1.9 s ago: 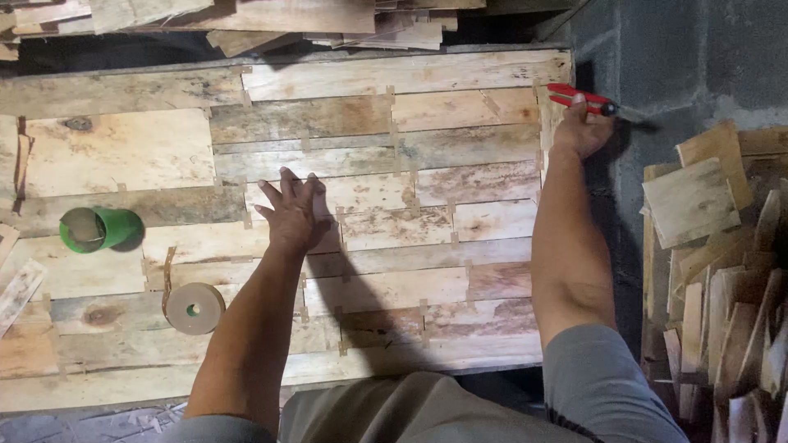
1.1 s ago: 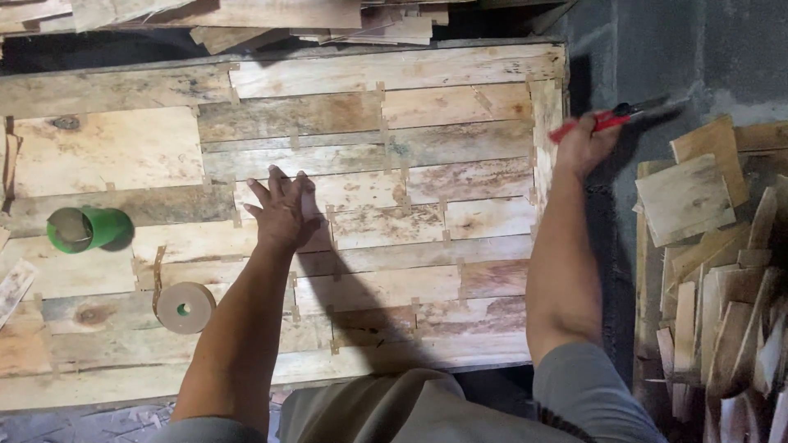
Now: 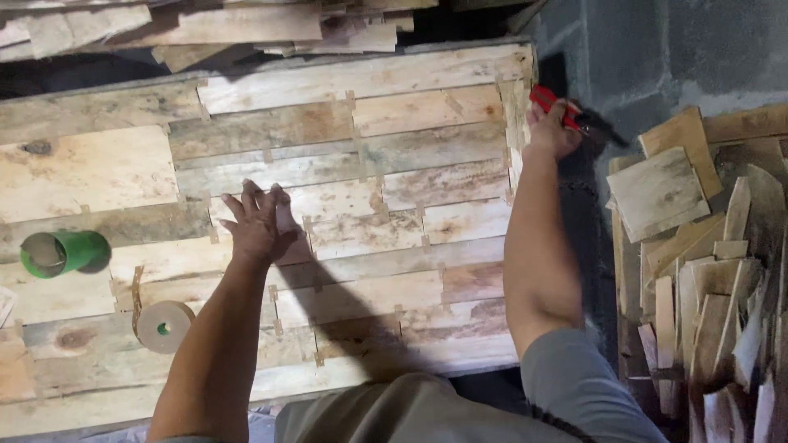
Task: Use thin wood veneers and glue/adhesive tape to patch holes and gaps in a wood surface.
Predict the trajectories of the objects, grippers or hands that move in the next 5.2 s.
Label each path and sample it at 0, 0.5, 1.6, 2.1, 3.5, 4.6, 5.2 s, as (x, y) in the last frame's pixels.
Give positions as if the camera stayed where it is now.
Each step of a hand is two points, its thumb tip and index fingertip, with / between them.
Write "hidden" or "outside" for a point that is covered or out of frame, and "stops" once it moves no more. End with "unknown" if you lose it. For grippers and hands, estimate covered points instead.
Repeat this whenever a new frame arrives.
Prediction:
red utility knife: (563, 112) (560, 139) (531, 197) (536, 198) (533, 204) (524, 237) (521, 253)
right hand: (564, 97)/(573, 102) (551, 130)/(557, 129) (526, 181)/(531, 184) (525, 185)/(525, 185) (528, 195)/(531, 198) (514, 225)/(523, 227) (517, 243)/(521, 243)

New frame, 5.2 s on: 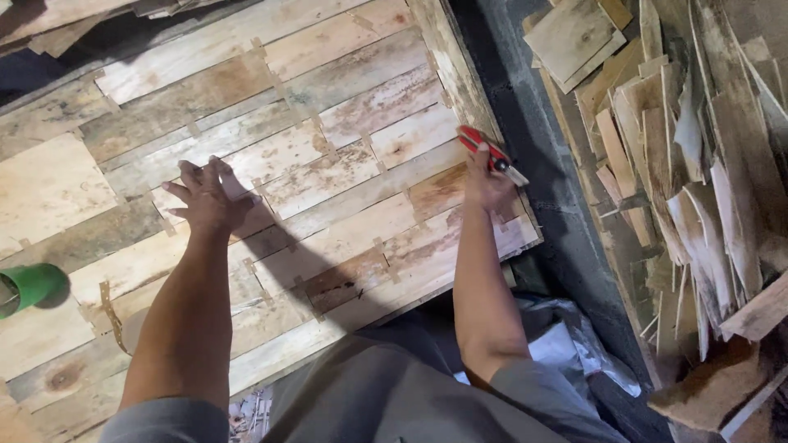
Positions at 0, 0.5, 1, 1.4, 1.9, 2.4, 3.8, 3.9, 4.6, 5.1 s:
red utility knife: (491, 154) (481, 162) (505, 187) (522, 215) (526, 247) (558, 220) (274, 255) (272, 253) (252, 260) (192, 306)
brown paper tape roll: (133, 332) (133, 332) (133, 332) (133, 332) (133, 332) (133, 332) (200, 311) (194, 315) (197, 303) (178, 349)
left hand: (255, 203)/(229, 168) (258, 203)/(215, 159) (261, 204)/(210, 159) (257, 201)/(208, 163) (339, 311)/(315, 271) (351, 353)/(326, 318) (207, 309)/(169, 303) (202, 308)/(171, 295) (198, 296)/(179, 279) (198, 331)/(183, 307)
right hand: (485, 145)/(489, 145) (472, 159)/(483, 156) (498, 181)/(507, 184) (520, 205)/(530, 206) (519, 232)/(518, 237) (555, 210)/(563, 210) (270, 266)/(295, 239) (271, 263)/(294, 237) (254, 270)/(255, 244) (155, 326)/(162, 310)

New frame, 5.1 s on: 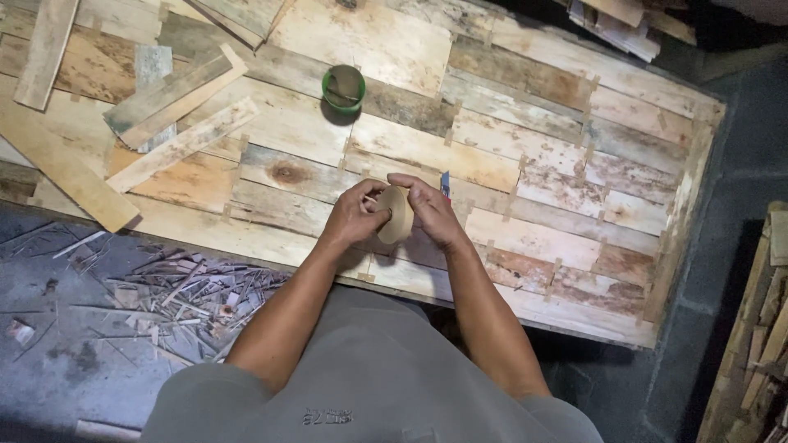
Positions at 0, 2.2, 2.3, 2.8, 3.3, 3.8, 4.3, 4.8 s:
red utility knife: (446, 192) (468, 213) stops
bunch of veneer offcuts: (176, 108) (176, 108) (176, 108) (176, 108) (214, 85) (234, 96) (279, 115) (297, 143)
left hand: (389, 214)/(388, 190) (199, 142)/(195, 118) (197, 141)/(193, 117) (197, 138)/(192, 115) (167, 97)/(140, 69) (204, 130)/(167, 90) (259, 148)/(260, 146) (279, 171)/(285, 167)

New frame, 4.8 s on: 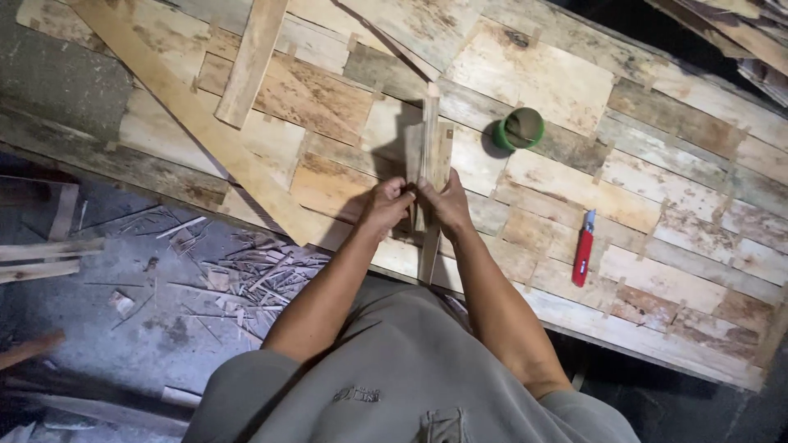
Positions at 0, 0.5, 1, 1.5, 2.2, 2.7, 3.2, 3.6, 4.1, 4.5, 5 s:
bunch of veneer offcuts: (428, 162) (461, 157) (536, 158) (464, 156) (439, 137) (408, 156) (420, 158) (455, 100) (408, 48) (386, 19) outside
greenish-grey veneer strip: hidden hidden hidden hidden hidden outside outside outside (378, 2) outside hidden
long wooden straightedge: (185, 108) (185, 108) (185, 108) (142, 96) outside stops
left hand: (413, 191)/(415, 186) (446, 187)/(444, 177) (394, 195)/(387, 191) (278, 177)/(240, 160) (224, 125)/(197, 103) outside outside (349, 19)/outside (403, 59)/(394, 56) (401, 67)/(398, 64) (362, 138)/(346, 90)
right hand: (423, 177)/(432, 167) (456, 198)/(456, 174) (483, 185)/(492, 162) (441, 190)/(436, 184) (419, 170)/(421, 157) (402, 184)/(401, 159) (401, 185)/(401, 169) (413, 117)/(441, 103) (389, 83)/(412, 62) (415, 86)/(420, 64) outside

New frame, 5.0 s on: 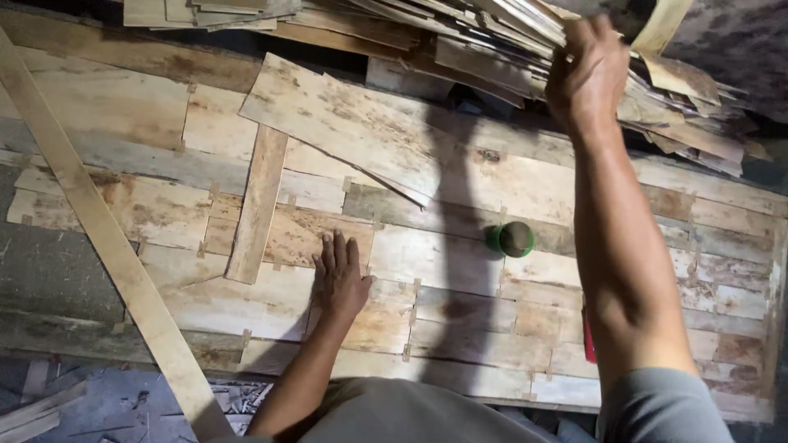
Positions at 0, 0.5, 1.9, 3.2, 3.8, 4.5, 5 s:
long wooden straightedge: (92, 215) (92, 215) (92, 215) (57, 292) outside outside outside
narrow tan veneer strip: (257, 203) (257, 203) (289, 202) (312, 277) stops
wide whitish speckled veneer sheet: (345, 127) (345, 127) (330, 103) (418, 209) (405, 244) stops
wide yellowish veneer sheet: hidden hidden hidden (371, 243) (371, 328) (319, 336) (291, 380)
left hand: (374, 278)/(351, 238) (375, 277)/(351, 239) (297, 267)/(261, 242) (142, 388)/(93, 384) (64, 402)/(2, 403) (1, 360)/outside (194, 306)/(192, 300)

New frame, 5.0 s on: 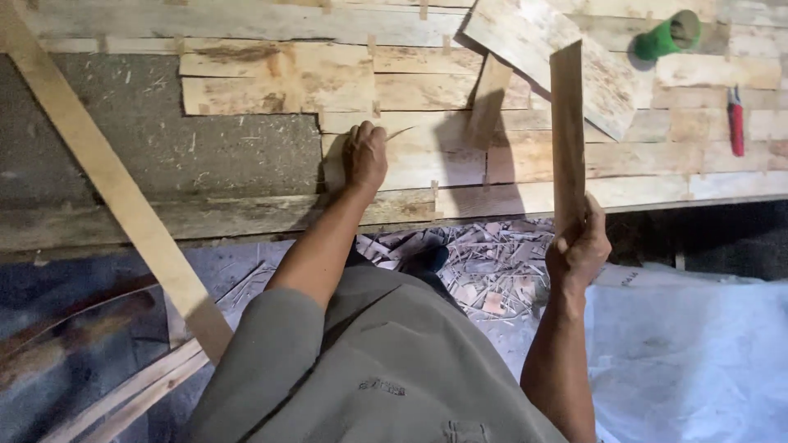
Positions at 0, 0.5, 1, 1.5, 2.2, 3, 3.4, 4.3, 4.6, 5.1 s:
long wooden straightedge: (105, 172) (105, 172) (105, 172) (105, 172) (105, 172) (93, 169) (75, 172) stops
wide yellowish veneer sheet: (568, 138) (473, 118) (283, 157) (241, 155) (242, 159) (248, 165) (247, 165) stops
left hand: (384, 147)/(382, 141) (425, 202)/(418, 198) (252, 184)/(236, 179) (214, 183)/(203, 181) (212, 181)/(207, 181) (164, 252)/(129, 243) (244, 190)/(209, 157) (277, 200)/(239, 147) (275, 197)/(239, 145) (273, 194)/(238, 142)
right hand: (579, 226)/(588, 193) (504, 194)/(492, 174) (364, 206)/(355, 184) (352, 218)/(332, 183) (347, 225)/(329, 189) (357, 235)/(338, 195) (339, 230)/(337, 190) (329, 234)/(334, 191) (329, 234)/(333, 189) (323, 233)/(328, 189)

